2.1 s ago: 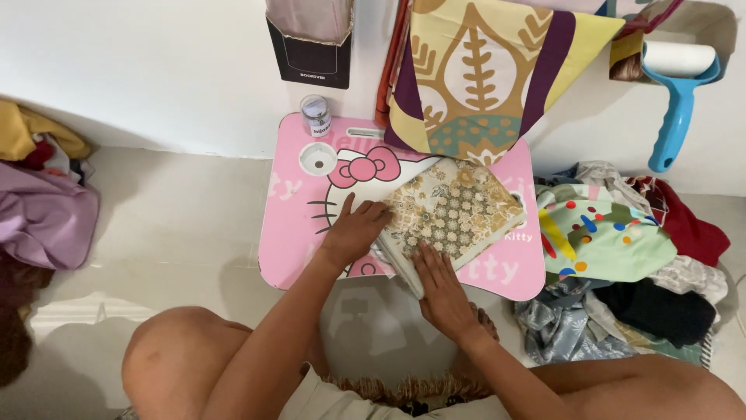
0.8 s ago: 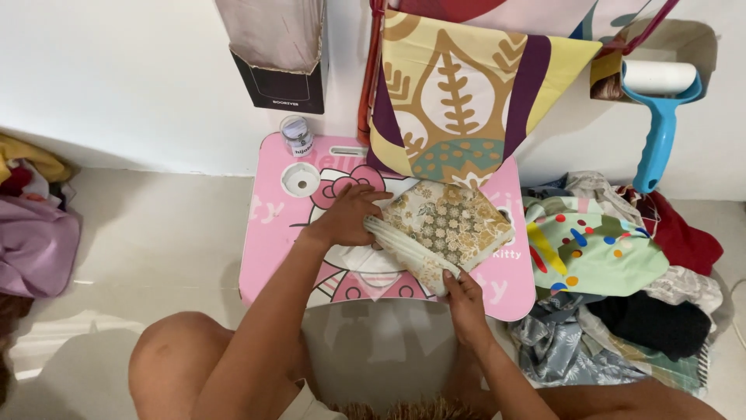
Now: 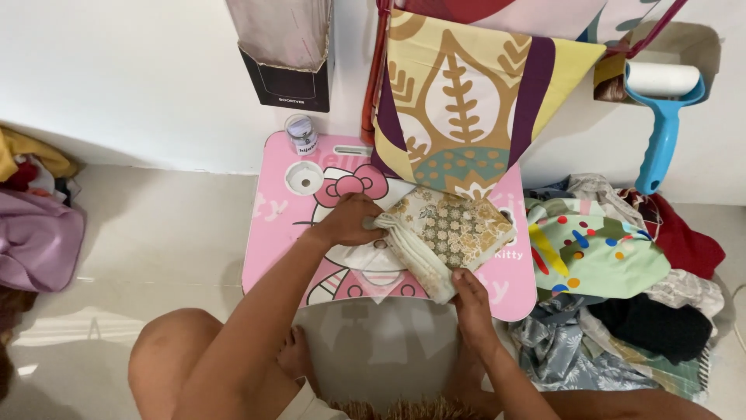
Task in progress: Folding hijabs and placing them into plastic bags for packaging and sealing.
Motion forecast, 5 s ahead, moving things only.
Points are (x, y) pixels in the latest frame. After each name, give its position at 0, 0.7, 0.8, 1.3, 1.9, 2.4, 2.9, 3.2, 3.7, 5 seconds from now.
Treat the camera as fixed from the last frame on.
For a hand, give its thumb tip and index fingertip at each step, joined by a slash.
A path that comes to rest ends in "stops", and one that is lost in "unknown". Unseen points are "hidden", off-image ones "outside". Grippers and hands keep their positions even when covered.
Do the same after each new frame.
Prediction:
left hand: (385, 233)/(384, 218) (389, 217)/(383, 222) (390, 220)/(381, 223) (394, 225)/(379, 223) (389, 214)/(378, 216) (379, 262)/(375, 254) (391, 252)/(382, 218) (428, 214)/(419, 177) (428, 183)/(415, 178) (430, 203)/(424, 190)
right hand: (456, 274)/(446, 270) (445, 281)/(450, 262) (447, 283)/(451, 263) (441, 290)/(427, 276) (413, 268)/(421, 249) (417, 259)/(420, 246) (447, 245)/(437, 243) (442, 226)/(442, 216) (470, 216)/(472, 215) (471, 246)/(480, 245)

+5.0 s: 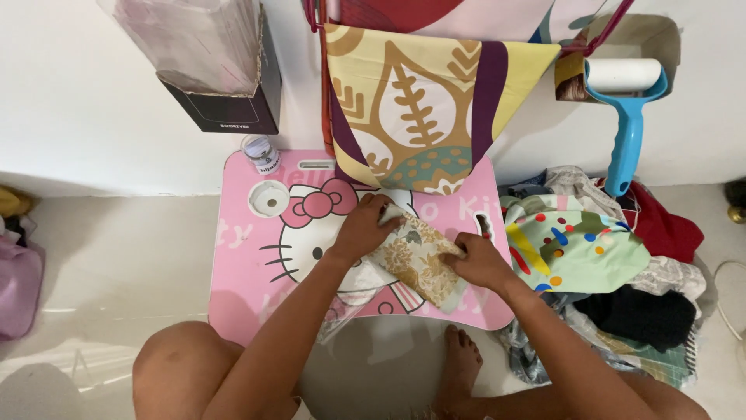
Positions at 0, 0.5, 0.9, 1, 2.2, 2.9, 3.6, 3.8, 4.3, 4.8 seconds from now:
cream and gold floral hijab: (417, 257) (421, 258) (418, 257) (419, 258) (390, 212) (319, 216) (364, 251) (369, 261) (364, 260) (358, 252)
white hijabku label card: hidden hidden hidden hidden (411, 284) (411, 284) (394, 246) (383, 249) (371, 253) (357, 244)
left hand: (398, 219)/(392, 205) (399, 215)/(395, 196) (391, 223)/(401, 199) (397, 229)/(400, 206) (357, 205)/(381, 207) (294, 209)/(295, 198) (337, 235)/(339, 216) (349, 247)/(347, 226) (366, 253)/(345, 231) (351, 244)/(329, 231)
right hand: (445, 259)/(455, 256) (441, 243)/(447, 259) (437, 260)/(452, 249) (438, 262)/(453, 243) (423, 235)/(426, 231) (400, 330)/(404, 285) (405, 246)/(409, 230) (392, 249)/(396, 233) (388, 255)/(396, 224) (379, 258)/(401, 244)

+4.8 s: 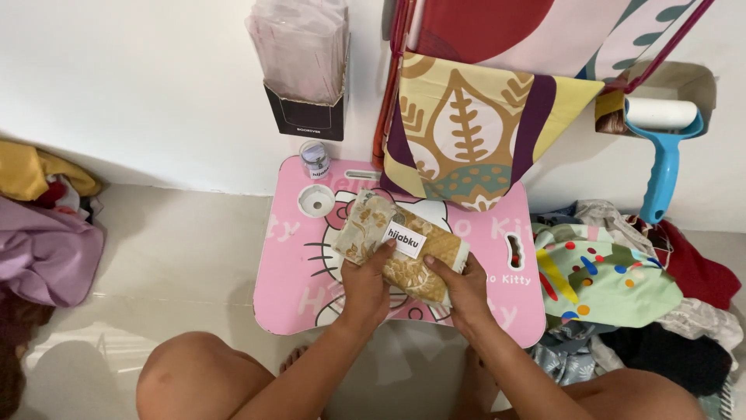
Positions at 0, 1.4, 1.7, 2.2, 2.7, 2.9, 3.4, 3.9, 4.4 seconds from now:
cream and gold floral hijab: (402, 249) (441, 267) (444, 266) (443, 263) (441, 259) (439, 256) (434, 245) (444, 275) (470, 270)
white hijabku label card: (403, 240) (437, 261) (438, 261) (439, 256) (443, 252) (443, 251) hidden hidden hidden
left hand: (400, 239)/(379, 227) (412, 265)/(401, 276) (414, 290)/(421, 260) (399, 275)/(410, 258) (404, 267)/(414, 246) (406, 262)/(415, 242) (420, 240)/(418, 220) (418, 243)/(417, 212) (384, 272)/(375, 264)
right hand: (421, 256)/(440, 248) (439, 302)/(431, 268) (440, 300)/(431, 267) (449, 292)/(435, 269) (445, 289)/(440, 261) (442, 285)/(442, 257) (444, 258)/(449, 235) (442, 273)/(436, 238) (465, 264)/(453, 219)

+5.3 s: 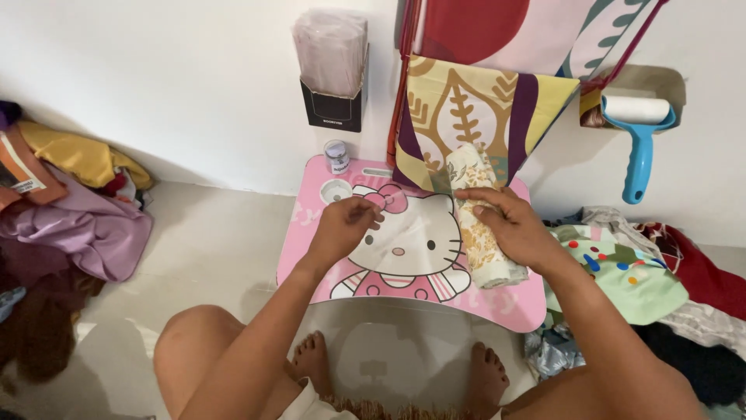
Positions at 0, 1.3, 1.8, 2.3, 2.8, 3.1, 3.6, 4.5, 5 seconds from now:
cream and gold floral hijab: (484, 218) (445, 211) (439, 209) (429, 213) (435, 211) (437, 210) (425, 240) (410, 246) (415, 250)
clear plastic bag: (402, 239) (416, 236) (411, 244) (411, 253) (417, 257) (413, 251) (386, 202) (379, 187) (384, 186)
left hand: (376, 216)/(382, 212) (410, 207)/(410, 208) (384, 187)/(399, 197) (402, 205)/(420, 239) (389, 179)/(426, 234) (407, 210)/(422, 227) (358, 188)/(372, 180) (371, 189)/(388, 187) (386, 192)/(397, 185)
right hand: (474, 212)/(453, 193) (429, 224)/(437, 223) (430, 236)/(435, 229) (428, 244)/(430, 238) (433, 239)/(434, 234) (433, 239)/(436, 231) (421, 247)/(409, 238) (404, 244)/(395, 238) (406, 248)/(397, 242)

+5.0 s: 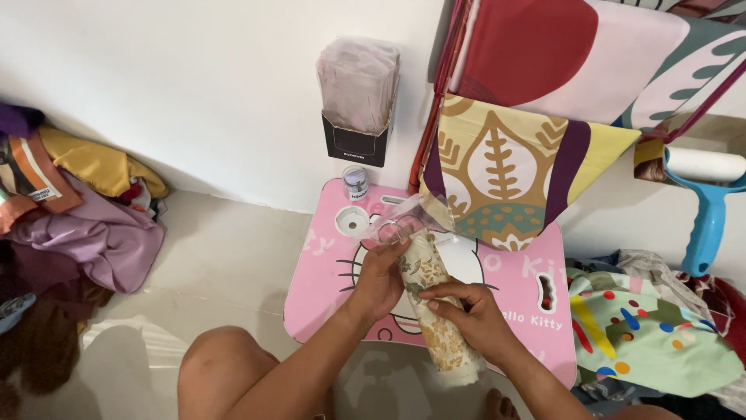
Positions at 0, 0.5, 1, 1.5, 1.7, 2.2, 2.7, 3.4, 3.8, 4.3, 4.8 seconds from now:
cream and gold floral hijab: (438, 306) (439, 307) (429, 287) (438, 277) (425, 283) (418, 252) (420, 245) (405, 250) (410, 246) stops
clear plastic bag: (407, 224) (404, 228) (399, 221) (418, 232) (403, 236) (406, 232) (416, 237) (403, 242) (408, 241) (411, 243) (412, 246)
left hand: (410, 239)/(421, 229) (420, 242)/(427, 239) (404, 230)/(412, 225) (407, 238)/(434, 242) (404, 229)/(410, 224) (414, 238)/(423, 231) (438, 260)/(442, 242) (392, 225)/(415, 221) (377, 214)/(403, 208) (385, 225)/(407, 221) (390, 226)/(409, 222)
right hand: (428, 302)/(418, 294) (431, 302)/(421, 295) (439, 304)/(442, 266) (446, 292)/(456, 261) (434, 306)/(443, 275) (438, 295)/(449, 263) (443, 286)/(449, 262) (435, 304)/(432, 273) (448, 292)/(426, 289) (445, 306)/(419, 276) (441, 310)/(407, 269)

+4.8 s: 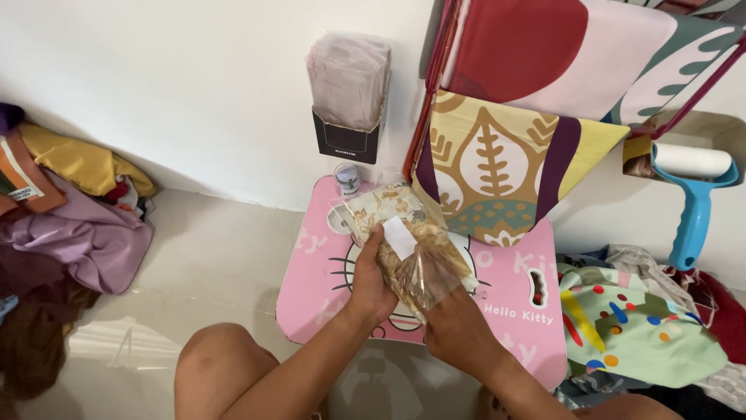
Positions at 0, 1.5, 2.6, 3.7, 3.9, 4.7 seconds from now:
cream and gold floral hijab: (404, 245) (399, 237) (391, 226) (459, 263) (451, 275) (447, 292)
white hijabku label card: (399, 238) (426, 250) (403, 222) (436, 277) (442, 287) (441, 292)
clear plastic bag: (404, 245) (402, 239) (401, 229) (459, 263) (451, 272) (447, 285)
left hand: (382, 226)/(401, 220) (357, 218)/(387, 206) (379, 232)/(386, 225) (449, 286)/(415, 210) (446, 278)/(442, 253) (443, 262)/(446, 251)
right hand: (434, 309)/(400, 269) (432, 304)/(431, 268) (466, 286)/(494, 263) (482, 284)/(487, 226) (470, 287)/(489, 226) (478, 274)/(481, 263)

